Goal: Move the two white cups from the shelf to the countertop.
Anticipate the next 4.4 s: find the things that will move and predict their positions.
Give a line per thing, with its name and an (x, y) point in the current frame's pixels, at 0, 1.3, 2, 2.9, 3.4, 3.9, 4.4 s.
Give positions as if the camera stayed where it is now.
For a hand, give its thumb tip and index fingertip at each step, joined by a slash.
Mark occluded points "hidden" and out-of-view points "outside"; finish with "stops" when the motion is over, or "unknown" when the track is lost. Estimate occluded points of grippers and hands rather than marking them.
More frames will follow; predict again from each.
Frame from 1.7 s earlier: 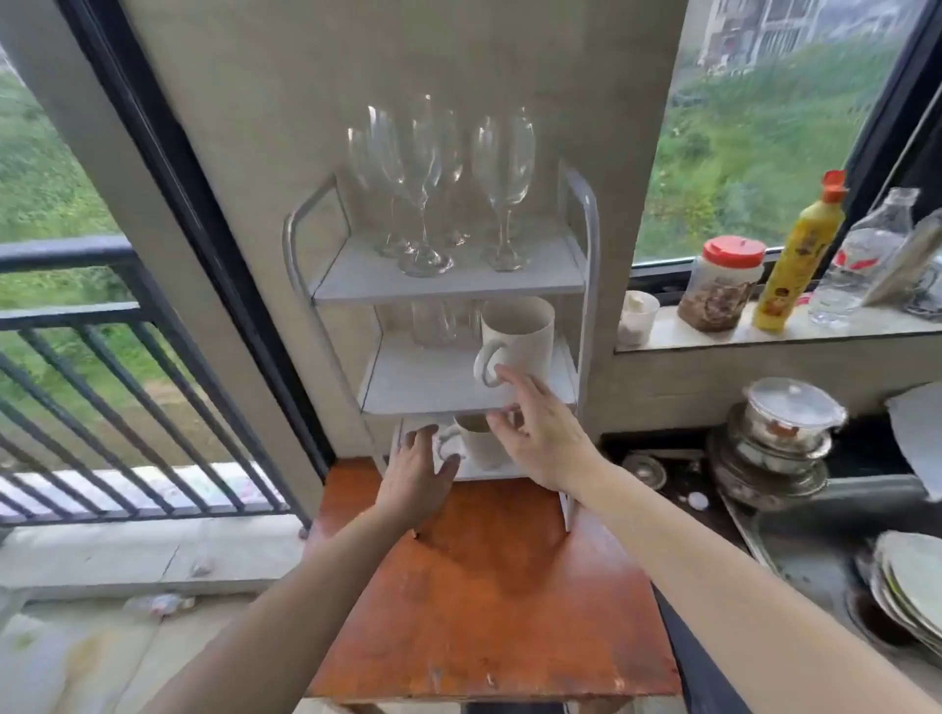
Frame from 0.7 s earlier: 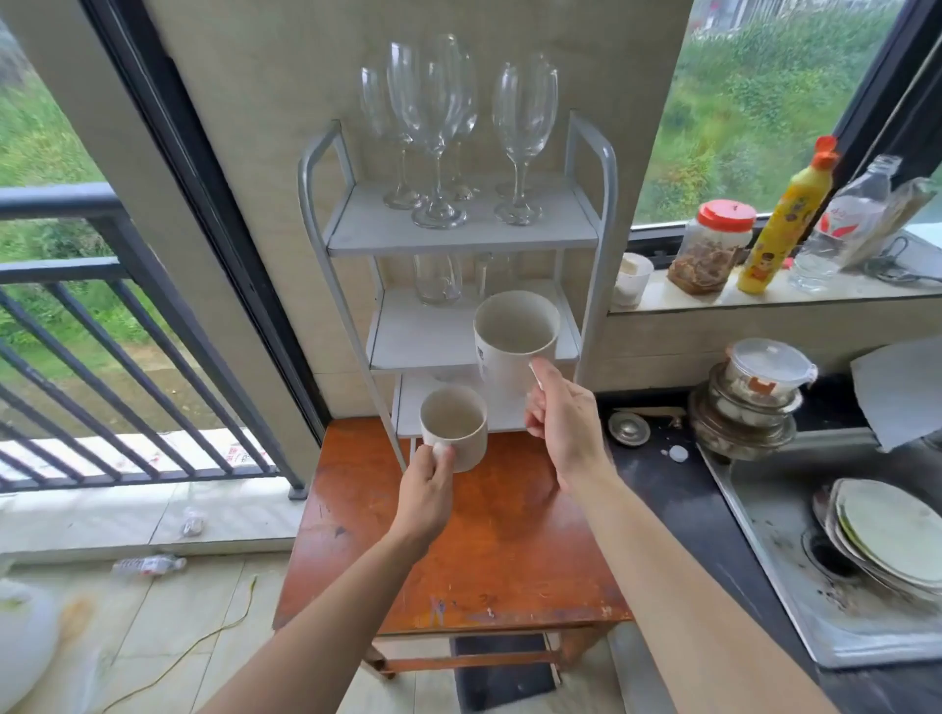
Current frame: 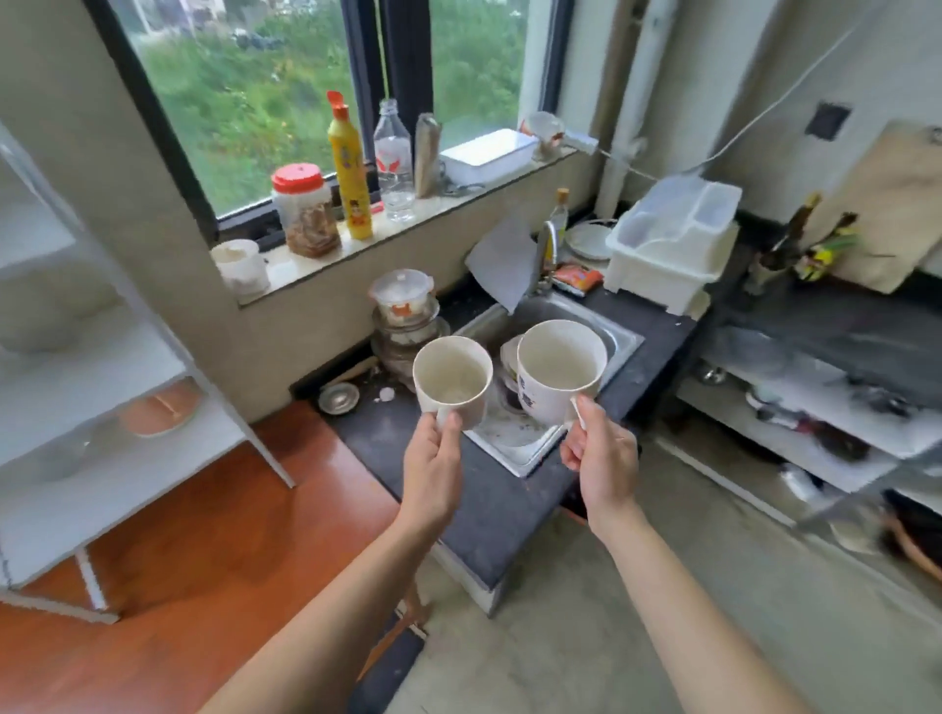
small white mug: (452, 381) outside outside outside outside outside outside
large white mug: (559, 371) outside outside outside outside outside outside
left hand: (452, 411)/(463, 429) outside outside outside outside outside outside
right hand: (574, 399)/(590, 452) outside outside outside outside outside outside

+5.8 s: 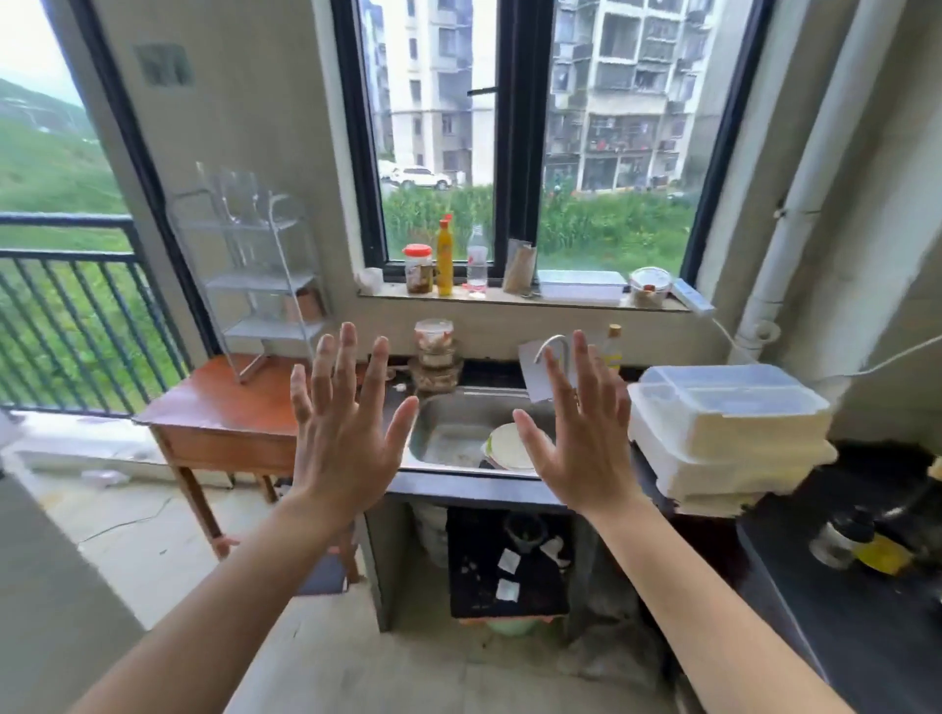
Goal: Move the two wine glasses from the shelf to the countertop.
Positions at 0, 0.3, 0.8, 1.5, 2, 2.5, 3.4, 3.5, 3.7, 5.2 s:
large wine glass: (231, 197) (231, 197) (231, 197) (231, 197) (231, 197) (215, 189) (305, 271) (326, 268) (369, 274) hidden
slender wine glass: (252, 199) (252, 199) (252, 199) (252, 199) (252, 199) (252, 190) (351, 276) (366, 274) (408, 294) hidden
left hand: (411, 400)/(379, 340) (301, 375)/(270, 332) (235, 273)/(207, 247) (207, 198)/(187, 180) (225, 180)/(206, 158) (211, 171)/(187, 158) (297, 254)/(298, 243) (318, 253)/(322, 241) (363, 265)/(373, 246) unknown
right hand: (519, 412)/(549, 347) (386, 371)/(403, 323) (306, 281)/(320, 246) (256, 198)/(272, 171) (234, 187)/(248, 173) (232, 182)/(250, 169) (332, 268)/(354, 251) (350, 268)/(369, 247) (393, 288)/(422, 267) unknown

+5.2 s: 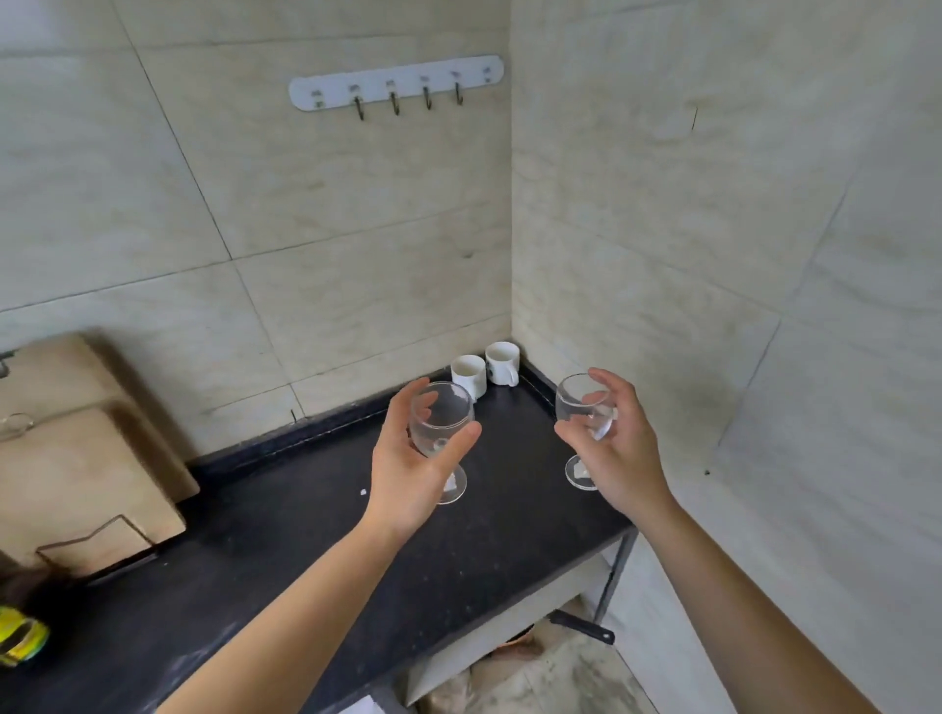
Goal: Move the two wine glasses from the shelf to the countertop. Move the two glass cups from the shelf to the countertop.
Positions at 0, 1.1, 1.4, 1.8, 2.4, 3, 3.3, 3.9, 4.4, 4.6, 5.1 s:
large wine glass: (443, 434) (398, 383) (408, 390) (412, 386) stops
slender wine glass: (584, 424) (443, 368) (441, 378) stops
left hand: (476, 428)/(432, 380) (412, 367)/(385, 354) (420, 375)/(394, 364) (424, 372)/(398, 359) (365, 291)/(344, 281) (92, 412)/outside unknown
right hand: (559, 424)/(581, 372) (437, 366)/(438, 343) (440, 375)/(436, 355) (441, 375)/(436, 354) (428, 284)/(426, 269) (194, 334)/(161, 293) outside unknown

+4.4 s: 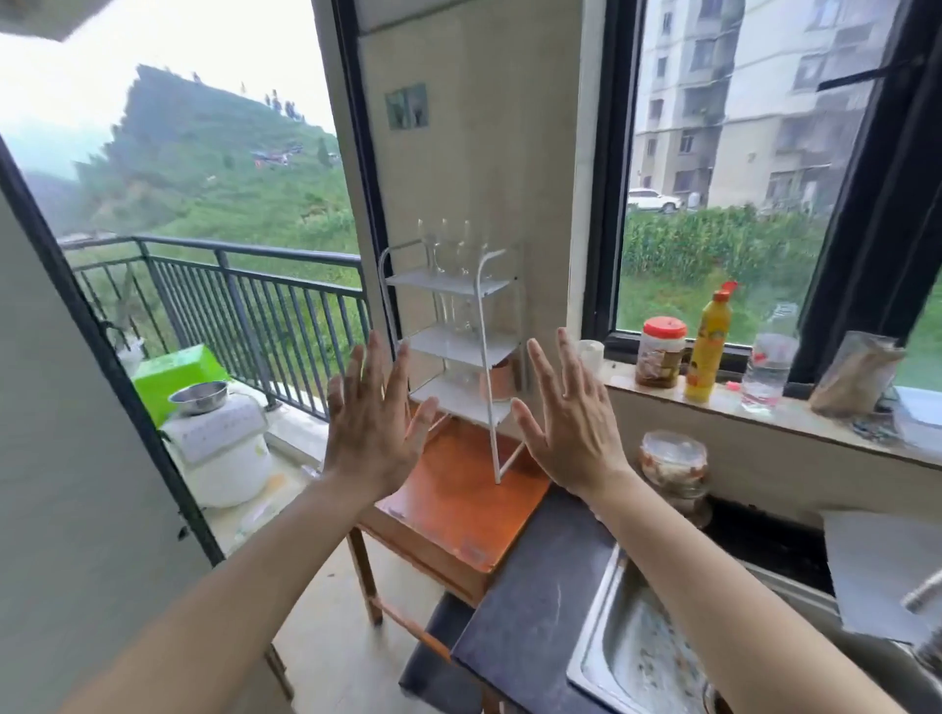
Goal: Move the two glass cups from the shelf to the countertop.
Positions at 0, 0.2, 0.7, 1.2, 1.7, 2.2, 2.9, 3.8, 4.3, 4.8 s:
smooth clear glass mug: (456, 314) (456, 314) (456, 314) (456, 314) (456, 314) (450, 322) (390, 351) (636, 572) hidden hidden
grid-patterned glass mug: hidden hidden (484, 324) (484, 324) (479, 329) (478, 327) (426, 342) (704, 667) hidden hidden
left hand: (430, 397)/(400, 341) (412, 357)/(386, 310) (413, 338)/(406, 312) (420, 346)/(425, 342) (440, 305)/(450, 308) (432, 301)/(437, 311) (374, 345)/(374, 361) (611, 546)/(583, 556) unknown
right hand: (518, 401)/(539, 343) (483, 364)/(499, 315) (444, 340)/(455, 315) (453, 325)/(466, 317) (465, 319)/(470, 326) (463, 311)/(460, 329) (417, 351)/(412, 367) (680, 689)/outside unknown

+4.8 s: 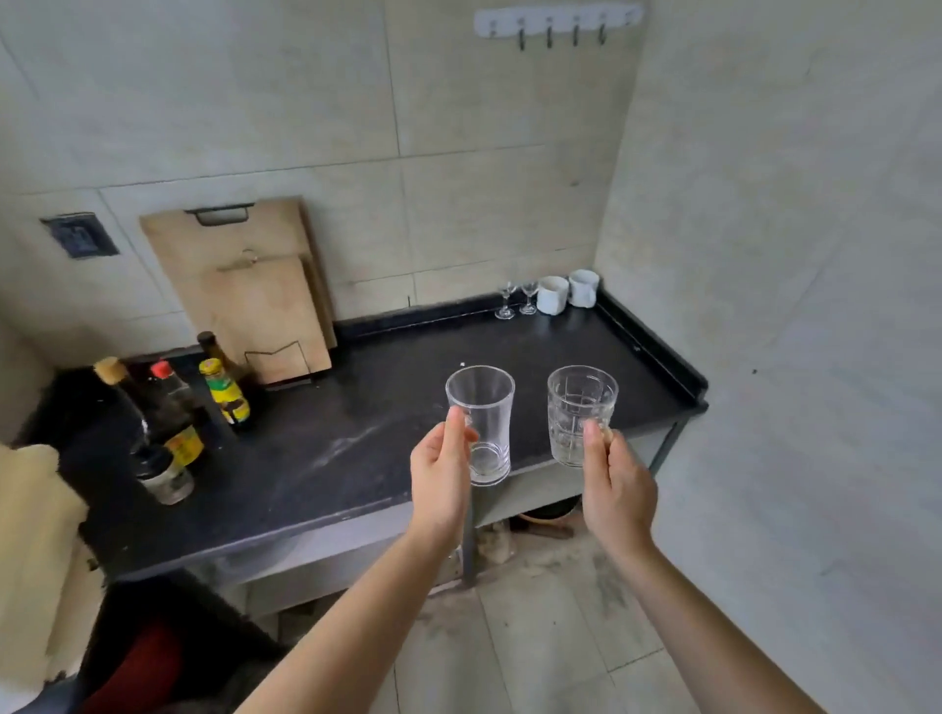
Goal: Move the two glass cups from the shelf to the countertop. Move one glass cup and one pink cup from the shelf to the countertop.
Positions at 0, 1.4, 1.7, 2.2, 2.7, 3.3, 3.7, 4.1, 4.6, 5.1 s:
smooth clear glass mug: (481, 424) (537, 324) (554, 319) (569, 315) (565, 320) (565, 320) (565, 320) hidden hidden hidden
grid-patterned glass mug: (581, 415) (597, 271) (607, 270) (613, 272) (614, 263) (614, 263) hidden hidden hidden hidden
left hand: (459, 405)/(474, 446) (542, 300)/(552, 310) (560, 306)/(566, 317) (579, 304)/(586, 310) (572, 290)/(570, 301) (486, 196)/(461, 177) (379, 260)/(328, 235) unknown
right hand: (593, 427)/(593, 468) (602, 297)/(594, 309) (611, 303)/(606, 315) (613, 309)/(606, 322) (614, 295)/(615, 303) (522, 196)/(523, 169) (416, 250)/(401, 199) outside unknown

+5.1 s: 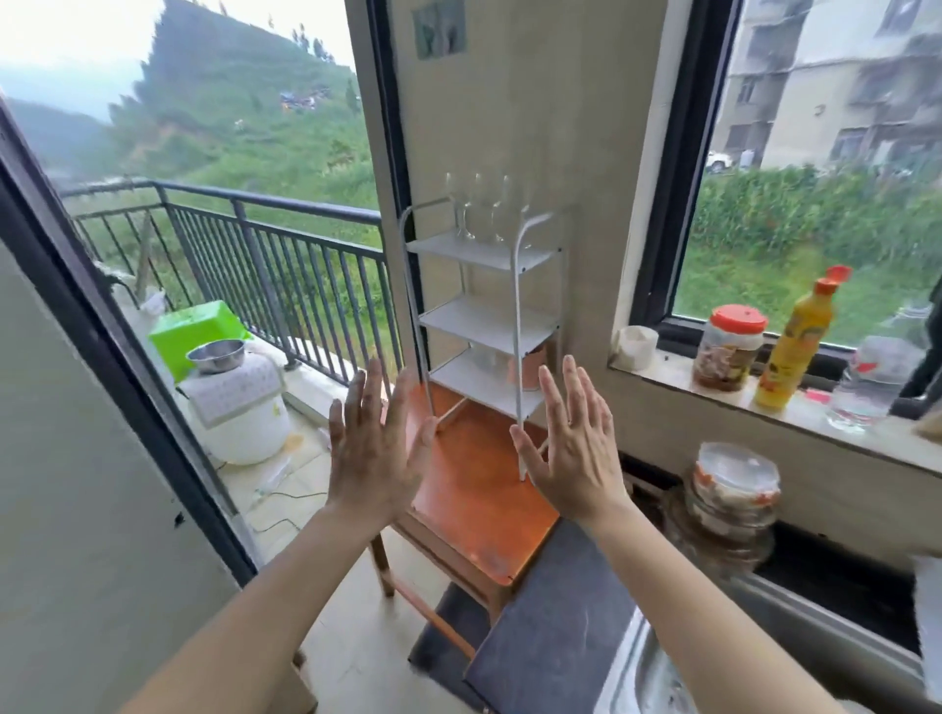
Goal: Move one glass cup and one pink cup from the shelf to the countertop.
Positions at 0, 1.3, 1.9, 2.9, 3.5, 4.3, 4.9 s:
ribbed glass cup: (487, 358) (487, 358) (492, 363) (460, 412) (722, 615) hidden hidden
pink mug: (530, 364) (530, 364) (515, 372) (488, 431) outside hidden hidden
left hand: (428, 420)/(402, 372) (483, 371)/(491, 360) (484, 361)/(473, 360) (441, 414)/(435, 425) (674, 637)/(648, 673) unknown
right hand: (516, 428)/(548, 370) (502, 395)/(525, 375) (510, 367)/(513, 373) (483, 443)/(475, 459) outside unknown

